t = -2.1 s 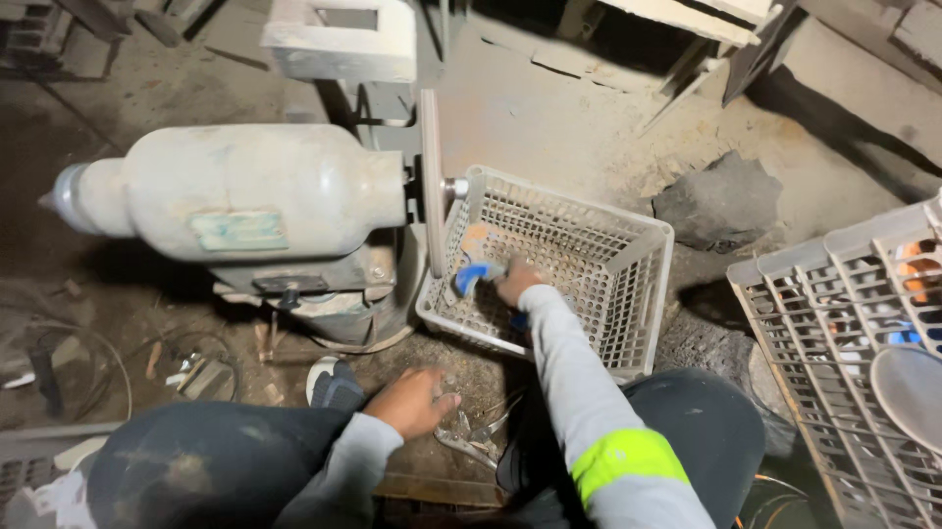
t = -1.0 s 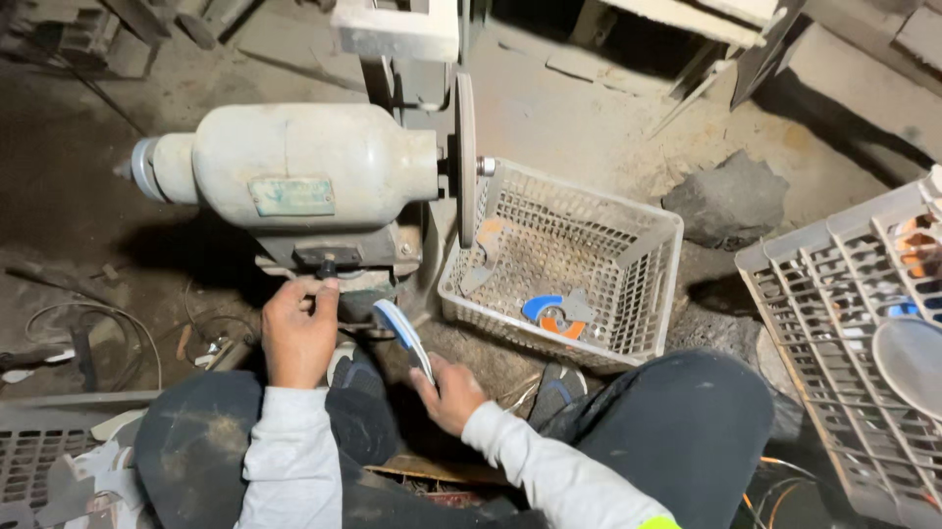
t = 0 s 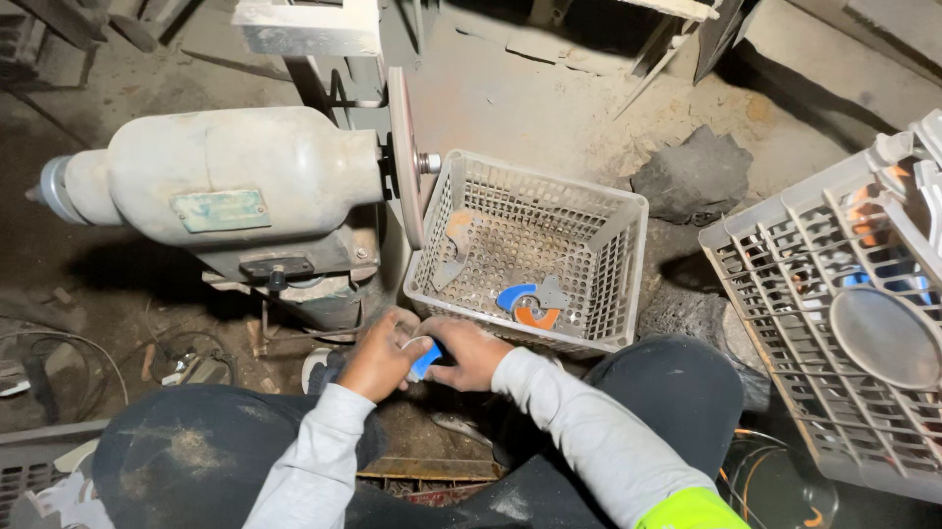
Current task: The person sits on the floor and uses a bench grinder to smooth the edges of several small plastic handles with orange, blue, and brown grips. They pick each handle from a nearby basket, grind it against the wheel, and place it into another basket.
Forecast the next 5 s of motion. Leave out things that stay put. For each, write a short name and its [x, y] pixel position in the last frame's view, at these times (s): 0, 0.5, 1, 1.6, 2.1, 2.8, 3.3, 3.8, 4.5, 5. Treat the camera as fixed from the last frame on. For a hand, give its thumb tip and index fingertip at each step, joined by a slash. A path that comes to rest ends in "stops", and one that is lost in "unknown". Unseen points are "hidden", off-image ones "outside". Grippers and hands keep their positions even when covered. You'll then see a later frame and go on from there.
metal handle with blue grip: [424, 357] [450, 304] [435, 284] [414, 277] [410, 294] [433, 260] [429, 264] [412, 293] [434, 255] [429, 265]
left hand: [424, 341]/[415, 327] [421, 348]/[437, 292] [431, 308]/[429, 290] [399, 291]/[398, 277] [396, 308]/[396, 288] [425, 291]/[418, 270] [419, 291]/[417, 272] [396, 312]/[399, 295] [430, 289]/[432, 275] [418, 295]/[424, 283]
right hand: [430, 371]/[421, 326] [453, 278]/[455, 269] [456, 255]/[461, 243] [440, 249]/[446, 224] [440, 268]/[451, 252] [451, 239]/[458, 195] [448, 239]/[456, 199] [437, 275]/[449, 248] [450, 230]/[458, 183] [445, 240]/[456, 197]

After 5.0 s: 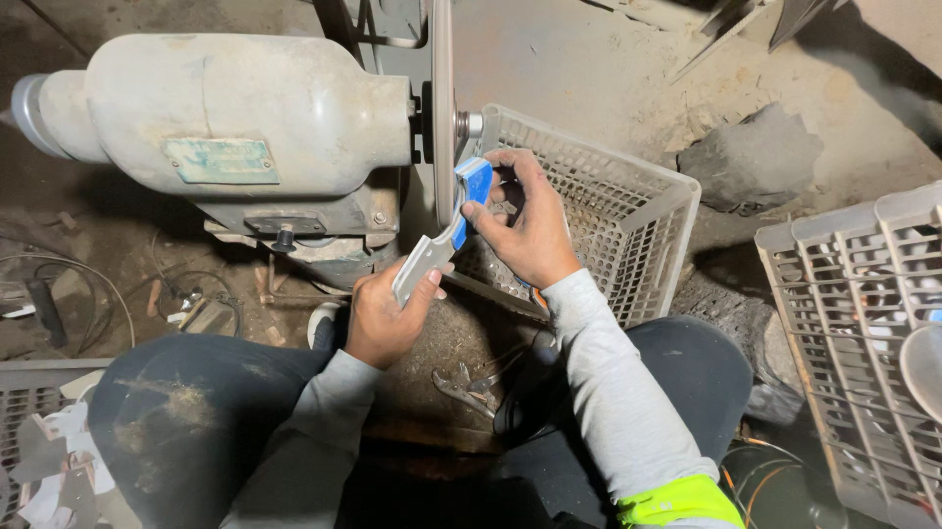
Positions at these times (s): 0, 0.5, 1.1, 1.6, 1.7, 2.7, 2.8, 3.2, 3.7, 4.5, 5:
metal handle with blue grip: [449, 238] [427, 266] [453, 231] [434, 247] [430, 250] [461, 275] [462, 276] [452, 252] [451, 237] [415, 276] [437, 241]
left hand: [433, 272]/[441, 257] [405, 297]/[410, 277] [441, 266]/[446, 243] [411, 273]/[420, 270] [406, 275]/[415, 271] [441, 301]/[446, 278] [444, 298]/[451, 282] [413, 252]/[424, 242] [413, 236]/[428, 231] [378, 263]/[382, 247] [395, 232]/[411, 234]
right hand: [469, 212]/[487, 163] [458, 251]/[476, 217] [474, 203]/[493, 152] [458, 219]/[480, 183] [454, 224]/[478, 190] [494, 251]/[500, 216] [496, 245]/[503, 219] [495, 213]/[492, 218] [479, 183]/[480, 195] [469, 260]/[462, 264] [482, 197]/[491, 212]

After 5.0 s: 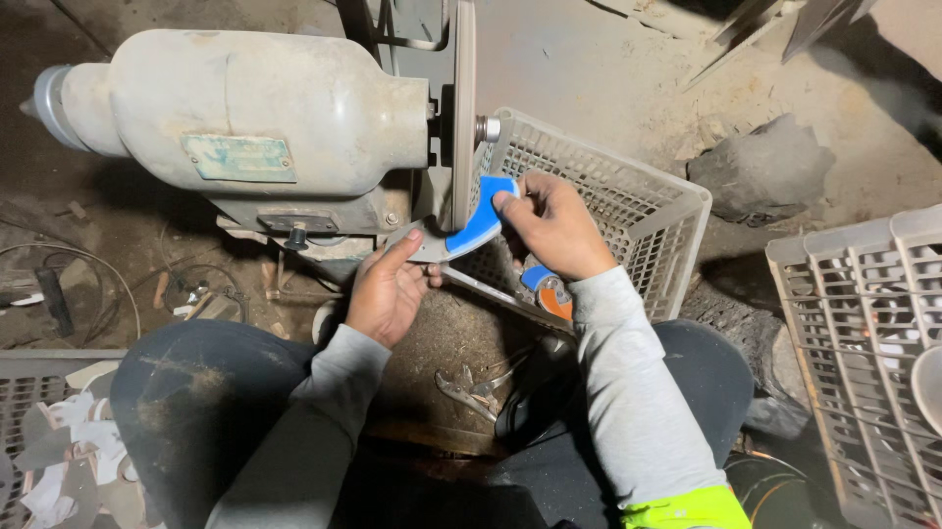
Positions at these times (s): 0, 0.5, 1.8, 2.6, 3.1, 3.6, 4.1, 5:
metal handle with blue grip: [453, 242] [427, 262] [451, 245] [462, 246] [458, 242] [418, 276] [460, 247] [456, 244]
left hand: [412, 232]/[427, 235] [393, 244]/[407, 244] [410, 243]/[430, 242] [421, 243]/[438, 233] [419, 238]/[438, 235] [385, 258]/[399, 251] [420, 241]/[435, 235] [416, 237]/[440, 241]
right hand: [501, 200]/[508, 215] [476, 231]/[481, 244] [489, 201]/[498, 209] [507, 203]/[509, 210] [495, 198]/[504, 204] [478, 259]/[475, 264] [512, 216]/[512, 220] [495, 200]/[507, 201]

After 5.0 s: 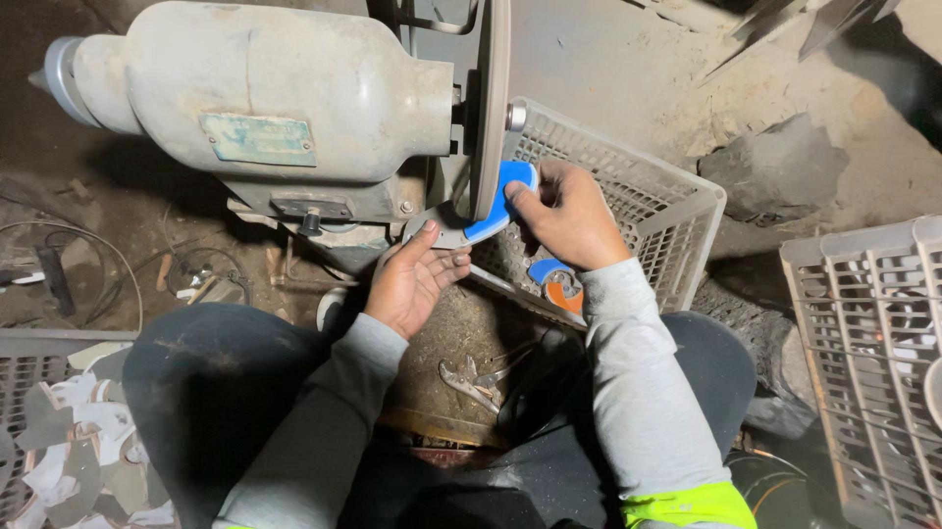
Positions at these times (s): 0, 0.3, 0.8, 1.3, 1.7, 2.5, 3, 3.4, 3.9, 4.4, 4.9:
metal handle with blue grip: [471, 232] [444, 246] [447, 260] [490, 219] [476, 224] [524, 278] [570, 264] [586, 265] stops
metal handle with brown grip: hidden hidden hidden hidden hidden [499, 216] [499, 216] [508, 217] [511, 208] [532, 198] [494, 261]
left hand: [428, 225]/[451, 230] [406, 233]/[426, 240] [417, 264]/[418, 239] [446, 224]/[464, 223] [431, 224]/[448, 224] [469, 319]/[473, 299] [483, 344]/[478, 324] [474, 339]/[473, 332] [465, 351]/[460, 339] [470, 330]/[460, 306] [478, 271]/[485, 281]
right hand: [511, 190]/[522, 192] [490, 220]/[495, 229] [509, 250]/[502, 234] [529, 178]/[526, 177] [512, 183]/[515, 198] [566, 239]/[558, 232] [578, 263]/[569, 246] [508, 234]/[509, 223] [514, 222]/[515, 209] [528, 224]/[538, 216] [499, 271]/[490, 247]

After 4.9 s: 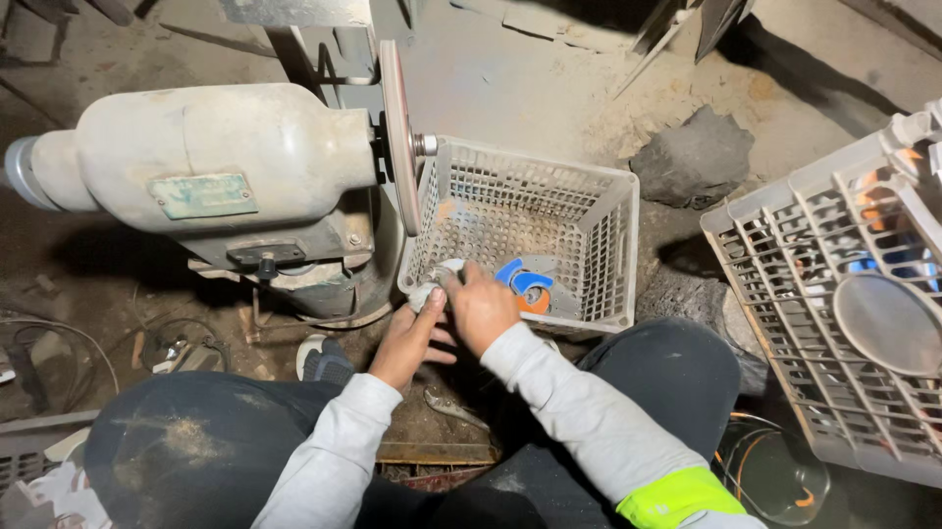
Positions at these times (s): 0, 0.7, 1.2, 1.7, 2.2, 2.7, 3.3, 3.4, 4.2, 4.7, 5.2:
metal handle with brown grip: [439, 282] [428, 267] [429, 302] [315, 360] [329, 334] [418, 291] [436, 300] [428, 303] [457, 289] [428, 272] [403, 256]
left hand: [434, 296]/[446, 305] [410, 298]/[415, 277] [416, 330]/[415, 321] [320, 369]/[306, 360] [322, 345]/[318, 332] [397, 306]/[402, 299] [398, 309]/[414, 303] [406, 307]/[419, 304] [421, 328]/[446, 293] [410, 286]/[417, 280] [389, 268]/[390, 260]
right hand: [455, 293]/[444, 273] [453, 256]/[452, 242] [457, 287]/[468, 271] [474, 305]/[487, 291] [473, 300]/[485, 284] [455, 271]/[457, 243] [510, 206]/[519, 194] [474, 245]/[483, 209] [499, 244]/[511, 248] [462, 244]/[468, 219] [437, 231]/[454, 201]

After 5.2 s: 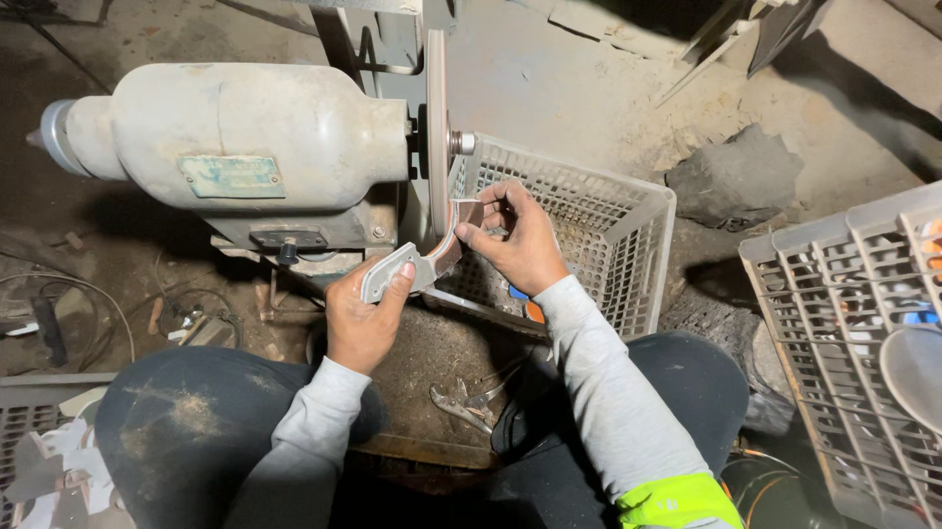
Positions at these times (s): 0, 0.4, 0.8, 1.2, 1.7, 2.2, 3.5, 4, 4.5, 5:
metal handle with brown grip: [427, 262] [422, 267] [434, 264] [442, 248] [439, 252] [413, 280] [431, 260] [432, 272] [444, 246] [430, 256]
left hand: [410, 268]/[410, 259] [401, 270]/[403, 259] [422, 283]/[421, 266] [429, 270]/[427, 253] [422, 268]/[422, 256] [396, 288]/[397, 270] [411, 280]/[412, 274] [408, 305]/[415, 276] [429, 272]/[431, 258] [411, 270]/[415, 266]
right hand: [460, 232]/[480, 203] [456, 241]/[479, 218] [466, 244]/[483, 210] [468, 226]/[492, 178] [462, 227]/[486, 184] [446, 264]/[467, 236] [456, 237]/[479, 202] [460, 259]/[472, 229] [468, 220]/[489, 180] [455, 231]/[479, 199]

